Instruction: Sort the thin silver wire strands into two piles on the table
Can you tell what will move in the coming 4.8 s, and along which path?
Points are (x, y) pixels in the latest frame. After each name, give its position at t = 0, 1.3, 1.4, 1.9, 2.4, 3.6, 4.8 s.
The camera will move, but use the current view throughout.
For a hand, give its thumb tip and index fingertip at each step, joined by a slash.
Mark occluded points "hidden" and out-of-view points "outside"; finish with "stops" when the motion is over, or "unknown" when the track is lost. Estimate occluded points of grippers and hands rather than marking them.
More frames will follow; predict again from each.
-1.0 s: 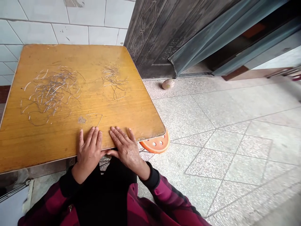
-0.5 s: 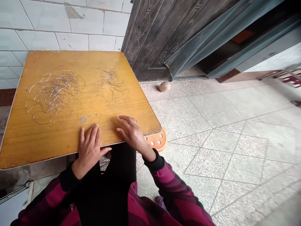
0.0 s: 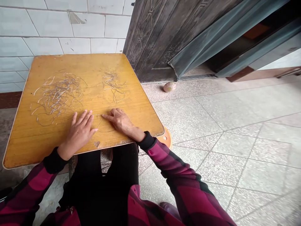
left hand: (95, 127)/(95, 116) (100, 135)/(102, 132) (100, 135)/(102, 132) (101, 136)/(102, 133) (101, 137)/(103, 133) (77, 135)/(71, 124) (58, 135)/(62, 124)
right hand: (109, 118)/(102, 116) (109, 118)/(103, 117) (109, 118)/(104, 117) (110, 118)/(104, 118) (97, 118)/(93, 116) (127, 144)/(122, 139) (123, 137)/(120, 131)

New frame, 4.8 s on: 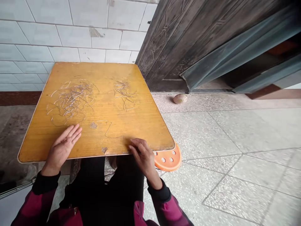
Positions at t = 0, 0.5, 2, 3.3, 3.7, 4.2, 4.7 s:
thin silver wire strand: (106, 133) (107, 134) (123, 109) (123, 106) hidden hidden hidden
thin silver wire strand: hidden hidden hidden hidden (72, 117) (89, 116) (107, 141)
left hand: (70, 136)/(74, 126) (68, 137)/(70, 134) (74, 141)/(75, 148) (70, 122)/(72, 121) (67, 121)/(69, 119) (69, 121)/(72, 119) (85, 123)/(88, 124)
right hand: (131, 146)/(129, 140) (127, 139)/(126, 132) (129, 115)/(126, 116) (116, 121)/(113, 118) (74, 120)/(76, 117) (94, 117)/(94, 119) (111, 139)/(112, 142)

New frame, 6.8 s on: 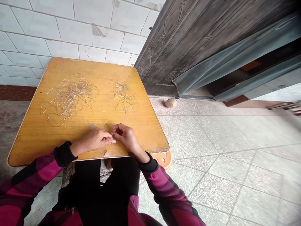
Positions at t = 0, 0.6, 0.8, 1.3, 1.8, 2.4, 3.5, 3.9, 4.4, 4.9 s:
thin silver wire strand: (112, 135) (107, 133) (107, 128) (107, 122) (107, 127) (113, 128) (120, 134) (122, 141) (122, 141) (116, 149)
left hand: (113, 139)/(109, 143) (99, 122)/(101, 124) (99, 120)/(102, 123) (99, 123)/(102, 125) (98, 127)/(99, 132) (103, 133)/(109, 132) (114, 143)/(114, 134) stops
right hand: (112, 134)/(111, 131) (114, 137)/(112, 136) (107, 134)/(110, 131) (115, 126)/(113, 125) (118, 130)/(111, 128) (119, 129)/(117, 129) (133, 134)/(130, 135) (133, 145)/(131, 147) (130, 154)/(125, 152) (119, 164)/(112, 159)

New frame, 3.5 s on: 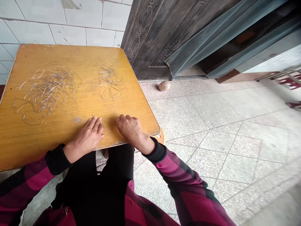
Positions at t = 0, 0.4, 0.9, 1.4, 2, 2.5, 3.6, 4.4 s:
thin silver wire strand: (108, 124) (110, 131) (110, 131) (104, 140) (98, 142) (97, 142) (100, 144) (103, 136)
left hand: (102, 134)/(102, 125) (103, 134)/(104, 122) (105, 135)/(103, 123) (103, 135)/(102, 123) (99, 132)/(102, 125) (98, 133)/(102, 125) (93, 136)/(101, 126) (92, 137)/(103, 134)
right hand: (120, 122)/(119, 124) (121, 133)/(120, 135) (118, 142)/(113, 141) (107, 154)/(99, 151) (94, 154)/(87, 153) (93, 156)/(87, 155) (109, 145)/(108, 148) (112, 132)/(111, 135)

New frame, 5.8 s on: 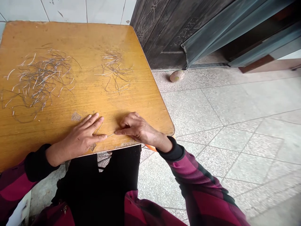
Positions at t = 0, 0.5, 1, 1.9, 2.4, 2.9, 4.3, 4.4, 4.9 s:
thin silver wire strand: (109, 136) (104, 136) (97, 131) (96, 129) (97, 128) (97, 127) (95, 129) (96, 131) (95, 124)
left hand: (95, 136)/(107, 137) (92, 133)/(104, 132) (98, 152)/(101, 139) (102, 152)/(102, 139) (104, 151)/(103, 139) (106, 151)/(103, 138) (91, 118)/(91, 119) (92, 128)/(92, 124) (107, 157)/(102, 137)
right hand: (122, 132)/(115, 134) (124, 134)/(116, 134) (123, 134)/(115, 133) (98, 116)/(95, 116) (100, 119)/(95, 116) (98, 116)/(99, 116) (98, 117)/(99, 118) (98, 117)/(99, 118) (97, 119)/(94, 115)

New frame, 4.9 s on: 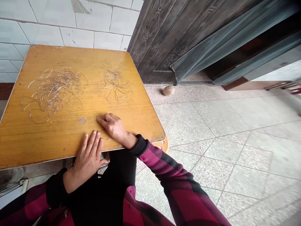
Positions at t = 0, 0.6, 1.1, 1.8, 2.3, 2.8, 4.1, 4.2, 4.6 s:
thin silver wire strand: (99, 127) (103, 128) (104, 128) (101, 128) (99, 126) (102, 117) (100, 122) (101, 122) (104, 117)
left hand: (108, 158)/(104, 139) (104, 150)/(103, 138) (102, 132)/(99, 119) (98, 122)/(99, 116) (98, 112)/(98, 116) (96, 114)/(101, 114) (95, 109)/(94, 109) (96, 111)/(94, 109) (98, 117)/(96, 116)
right hand: (101, 123)/(98, 119) (111, 113)/(105, 111) (110, 135)/(107, 125) (102, 119)/(104, 121) (105, 116)/(103, 116) (105, 114)/(103, 113) (109, 107)/(109, 106) (110, 106)/(110, 105) (110, 105)/(111, 104)

